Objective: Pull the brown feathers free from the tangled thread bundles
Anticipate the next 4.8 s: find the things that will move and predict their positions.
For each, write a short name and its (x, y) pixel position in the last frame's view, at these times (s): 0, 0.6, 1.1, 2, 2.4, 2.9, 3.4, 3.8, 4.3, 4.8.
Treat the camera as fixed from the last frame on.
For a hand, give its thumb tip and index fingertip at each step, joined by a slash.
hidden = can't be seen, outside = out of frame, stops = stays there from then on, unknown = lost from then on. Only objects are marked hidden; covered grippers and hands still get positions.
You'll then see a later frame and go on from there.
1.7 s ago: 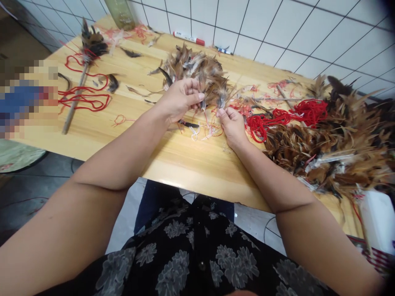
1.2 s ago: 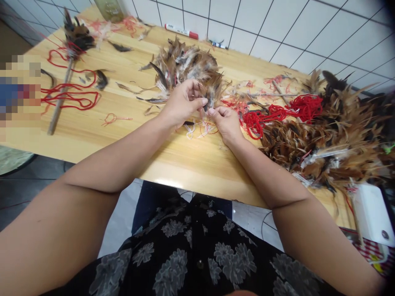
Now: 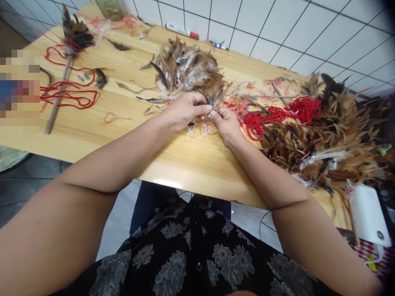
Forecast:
long black feather: (159, 71) (159, 71) (159, 71) (159, 71) (159, 71) (159, 71) (158, 62) (190, 68) (203, 90) (214, 84)
left hand: (218, 108)/(204, 108) (224, 104)/(203, 111) (216, 100)/(200, 104) (219, 116)/(205, 110) (211, 108)/(208, 102) (169, 86)/(162, 93) (151, 71)/(153, 76) (208, 90)/(194, 87) (210, 108)/(203, 102) (205, 97)/(199, 93)

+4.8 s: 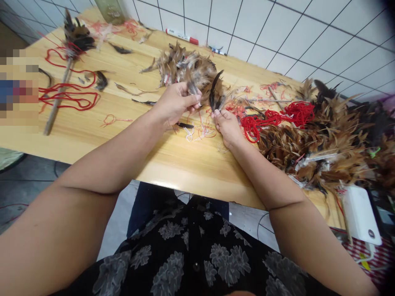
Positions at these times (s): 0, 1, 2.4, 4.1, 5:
small bunch of brown feathers: (219, 97) (222, 97) (209, 95) (207, 97) (210, 92)
long black feather: (214, 88) (176, 93) stops
single grey-brown feather: (192, 86) (167, 56) hidden hidden hidden
left hand: (204, 100)/(198, 96) (172, 83)/(168, 71) (219, 112)/(204, 114) (216, 120)/(205, 116) (220, 113)/(209, 116)
right hand: (204, 102)/(213, 117) (204, 100)/(212, 119) (193, 107)/(208, 125) (195, 116)/(207, 125) (199, 108)/(212, 121)

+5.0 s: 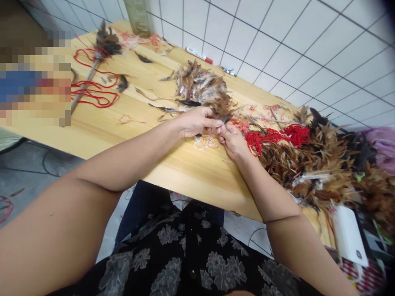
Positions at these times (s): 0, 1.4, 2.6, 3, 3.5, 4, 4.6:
small bunch of brown feathers: (223, 109) (241, 116) (232, 112) (230, 111) (230, 110) (234, 111) (224, 114)
left hand: (230, 128)/(219, 128) (229, 132)/(221, 127) (172, 127)/(177, 125) (173, 130)/(179, 124) (198, 104)/(192, 102) (217, 120)/(210, 114) (214, 125)/(214, 127)
right hand: (212, 121)/(220, 133) (221, 111)/(223, 123) (219, 116)/(226, 127) (215, 116)/(225, 128) (216, 114)/(223, 127) (219, 112)/(223, 122) (210, 118)/(215, 131)

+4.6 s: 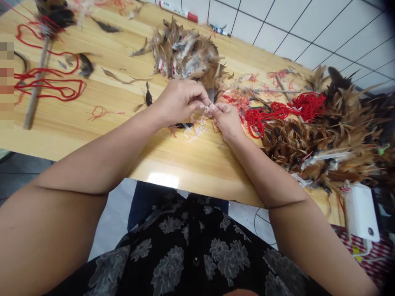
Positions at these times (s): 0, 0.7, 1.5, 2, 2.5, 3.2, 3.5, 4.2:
small bunch of brown feathers: (215, 89) (213, 85) (210, 87) (214, 82) (219, 83) (221, 84) (217, 84) (222, 82)
left hand: (203, 105)/(204, 108) (201, 102)/(202, 83) (222, 108)/(205, 109) (197, 92)/(196, 86) (176, 91)/(174, 88) (177, 70)/(173, 73) (177, 92)/(183, 88) (176, 82)/(173, 80)
right hand: (198, 96)/(207, 112) (195, 101)/(209, 114) (199, 109)/(206, 120) (202, 97)/(213, 115) (205, 93)/(216, 112) (202, 89)/(214, 110) (202, 92)/(212, 113) (205, 86)/(214, 110)

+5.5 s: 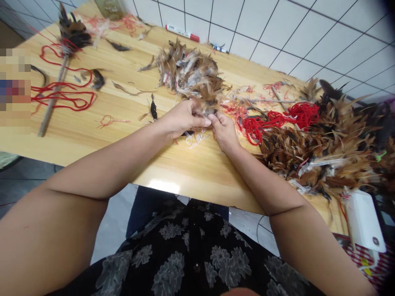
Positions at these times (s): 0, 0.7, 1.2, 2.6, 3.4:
small bunch of brown feathers: (210, 99) (203, 90) (202, 91) (201, 108) (226, 93)
left hand: (214, 127)/(206, 114) (218, 105)/(203, 107) (216, 104)/(202, 110) (219, 129)/(204, 120) (183, 96)/(180, 94)
right hand: (198, 109)/(211, 124) (194, 102)/(204, 121) (190, 105)/(205, 122) (197, 124)/(204, 133) (213, 109)/(217, 116)

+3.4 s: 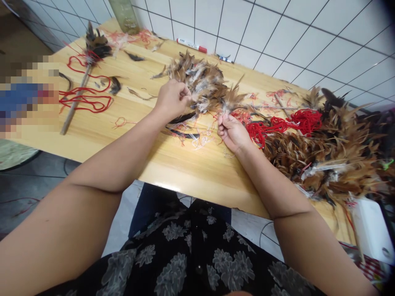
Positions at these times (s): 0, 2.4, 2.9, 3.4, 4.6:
small bunch of brown feathers: (231, 99) (230, 101) (222, 103) (224, 102) (228, 100)
left hand: (190, 101)/(188, 99) (218, 102)/(201, 105) (217, 119)/(210, 119) (206, 116)/(206, 115) (216, 122)/(212, 118)
right hand: (218, 114)/(222, 121) (218, 110)/(224, 119) (210, 113)/(218, 125) (212, 109)/(214, 124) (214, 106)/(220, 121)

